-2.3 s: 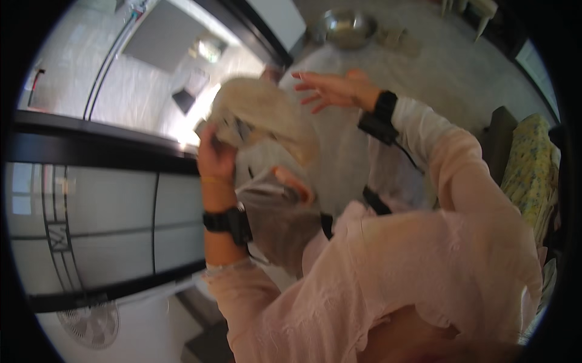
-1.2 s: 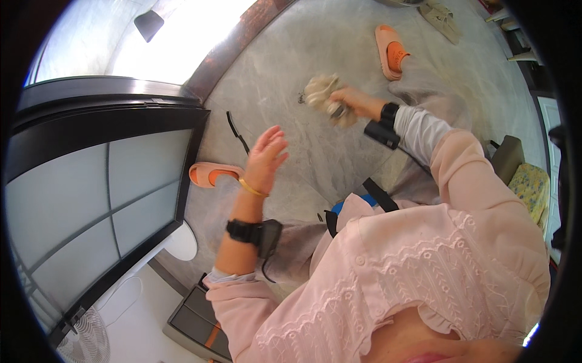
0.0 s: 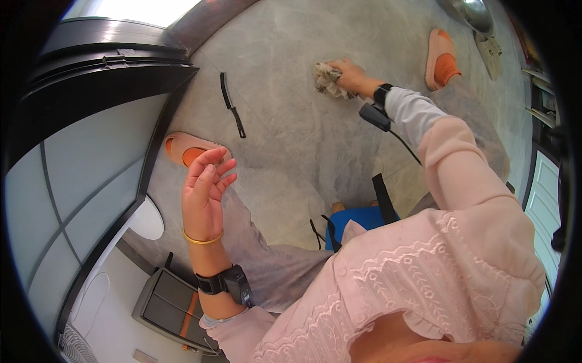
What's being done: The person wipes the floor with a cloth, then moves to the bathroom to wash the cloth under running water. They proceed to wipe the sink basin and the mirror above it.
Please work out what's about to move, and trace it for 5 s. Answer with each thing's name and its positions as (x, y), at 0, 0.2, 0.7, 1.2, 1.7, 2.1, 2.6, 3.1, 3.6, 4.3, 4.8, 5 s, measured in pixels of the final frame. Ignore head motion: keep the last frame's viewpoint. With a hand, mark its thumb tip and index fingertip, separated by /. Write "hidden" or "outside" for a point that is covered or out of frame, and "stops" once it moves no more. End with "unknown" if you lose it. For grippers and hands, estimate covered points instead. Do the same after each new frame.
beige cloth: (329, 80) (371, 65) (370, 35) (345, 77) (354, 98) (375, 91) (372, 49) (315, 81) (376, 83) (383, 79) stops
left hand: (209, 167)/(216, 150) (217, 166)/(223, 151) (211, 166)/(217, 154) (208, 164)/(216, 147) (212, 167)/(219, 150) (209, 166)/(217, 150) (198, 173)/(206, 155) (195, 173)/(203, 155) (205, 166)/(212, 150) (199, 167)/(207, 151) (198, 176)/(204, 159) (196, 177)/(203, 160)
right hand: (338, 79)/(327, 63) (373, 65)/(366, 50) (369, 41)/(372, 23) (348, 79)/(342, 66) (355, 98)/(363, 87) (374, 90)/(373, 81) (377, 49)/(378, 42) (322, 79)/(304, 79) (377, 86)/(372, 69) (345, 88)/(342, 68) (330, 99)/(334, 86) (326, 97)/(329, 86)

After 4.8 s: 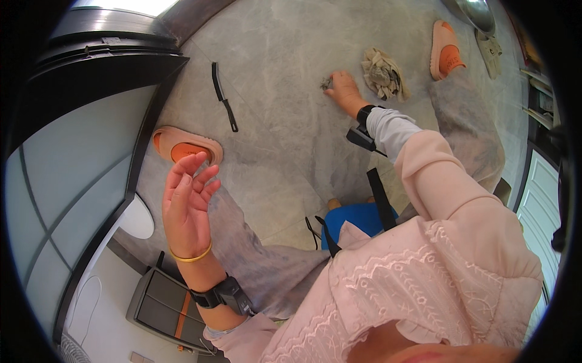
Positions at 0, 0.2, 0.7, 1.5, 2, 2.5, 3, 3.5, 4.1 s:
beige cloth: (384, 74) (384, 74) (384, 74) (384, 74) (384, 74) (384, 74) (348, 60) (321, 88) (337, 102)
small dark clump of debris: (326, 84) (323, 83) (326, 82) (333, 79) (316, 113) (280, 122) (237, 159) hidden hidden
left hand: (186, 175)/(193, 157) (185, 177)/(192, 157) (187, 176)/(195, 155) (277, 111)/(286, 103) (304, 112)/(317, 100) (270, 118)/(271, 108) (232, 143)/(242, 151) (196, 140)/(212, 163) (209, 136)/(224, 161)
right hand: (328, 91)/(331, 77) (324, 89)/(326, 78) (323, 85)/(316, 80) (332, 80)/(331, 78) (317, 122)/(313, 112) (359, 90)/(352, 61) (353, 74)/(345, 55) (331, 87)/(316, 77) (340, 103)/(339, 84)

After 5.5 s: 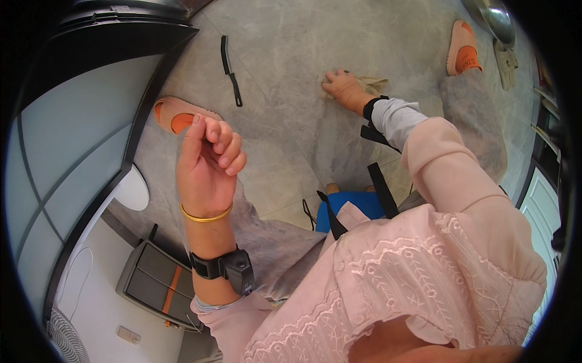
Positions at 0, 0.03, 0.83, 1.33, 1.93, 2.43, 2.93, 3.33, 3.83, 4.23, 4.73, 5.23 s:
beige cloth: (366, 85) (366, 86) (353, 87) (361, 89) (366, 102) (315, 37) (318, 100) (360, 132) (337, 46) (344, 136) (377, 109) (468, 216)
left hand: (194, 115)/(209, 140) (193, 115)/(208, 140) (195, 118)/(208, 138) (187, 122)/(201, 140) (189, 125)/(204, 144) (172, 149)/(186, 163) (144, 173)/(158, 189) (143, 168)/(157, 182) (155, 150)/(169, 167) (156, 147)/(171, 162) (154, 141)/(167, 155) (196, 150)/(210, 165)
right hand: (334, 92)/(328, 87) (334, 93)/(328, 88) (348, 74)/(350, 68) (322, 98)/(319, 94) (362, 100)/(358, 94) (317, 35)/(323, 33) (293, 120)/(287, 117) (335, 155)/(331, 153) (334, 44)/(334, 36) (319, 153)/(315, 153) (365, 105)/(364, 100) (466, 86)/(443, 73)

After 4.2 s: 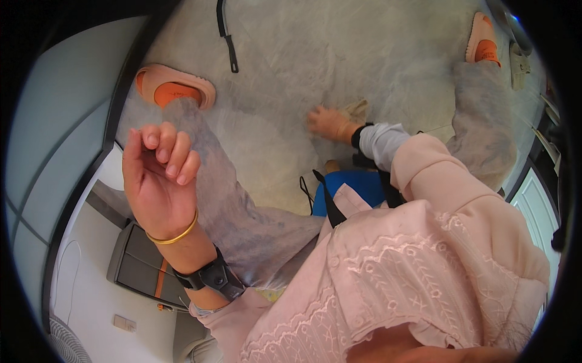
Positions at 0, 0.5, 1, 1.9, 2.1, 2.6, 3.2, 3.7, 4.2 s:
beige cloth: (353, 112) (390, 83) (486, 125) (522, 199) (528, 155) (517, 111) (484, 80) (500, 99) (496, 138)
left hand: (130, 131)/(149, 149) (126, 122)/(143, 140) (183, 132)/(203, 153) (477, 162)/(453, 188) (484, 78)/(474, 104) outside outside/(370, 6) outside (248, 47)/(253, 57)
right hand: (321, 127)/(316, 127) (377, 81)/(375, 75) (523, 102)/(504, 80) (562, 192)/(558, 188) (559, 146)/(554, 133) (531, 87)/(523, 75) (492, 61)/(477, 51) (517, 90)/(503, 75) (517, 129)/(504, 114)

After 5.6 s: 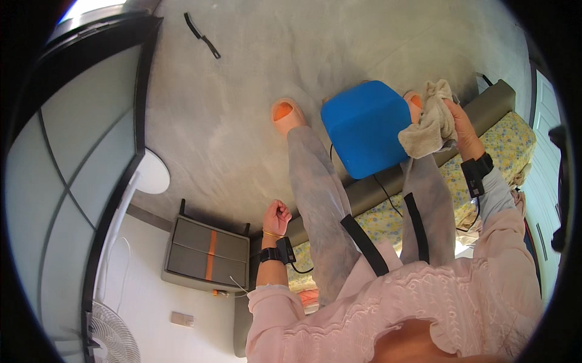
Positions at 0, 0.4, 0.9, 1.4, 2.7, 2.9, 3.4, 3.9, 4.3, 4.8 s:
beige cloth: (430, 121) (419, 152) (440, 152) (457, 244) hidden hidden (430, 28) (376, 12) (376, 1) (371, 1)
left hand: (274, 201)/(279, 207) (290, 225)/(295, 229) (232, 289)/(237, 293) (129, 293)/(136, 297) unknown
right hand: (443, 99)/(432, 98) (421, 131)/(413, 129) (446, 132)/(438, 124) (480, 227)/(470, 222) unknown

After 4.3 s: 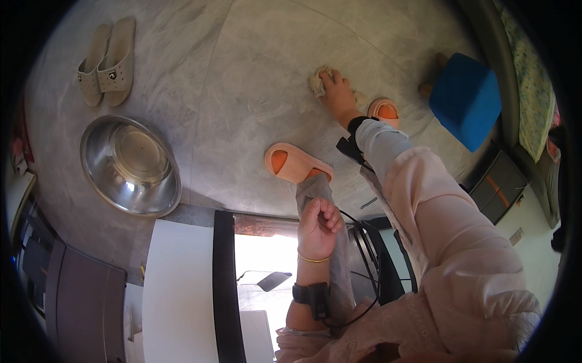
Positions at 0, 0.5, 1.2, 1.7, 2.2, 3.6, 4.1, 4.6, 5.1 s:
beige cloth: (321, 83) (324, 87) (324, 79) (352, 140) (288, 115) hidden hidden hidden hidden
left hand: (316, 201)/(321, 211) (316, 195)/(323, 205) (307, 193)/(313, 203) (313, 197)/(320, 206) (295, 199)/(302, 208) unknown
right hand: (323, 97)/(322, 76) (331, 98)/(325, 84) (326, 88)/(322, 77) (349, 135)/(355, 122) (291, 98)/(298, 92) unknown

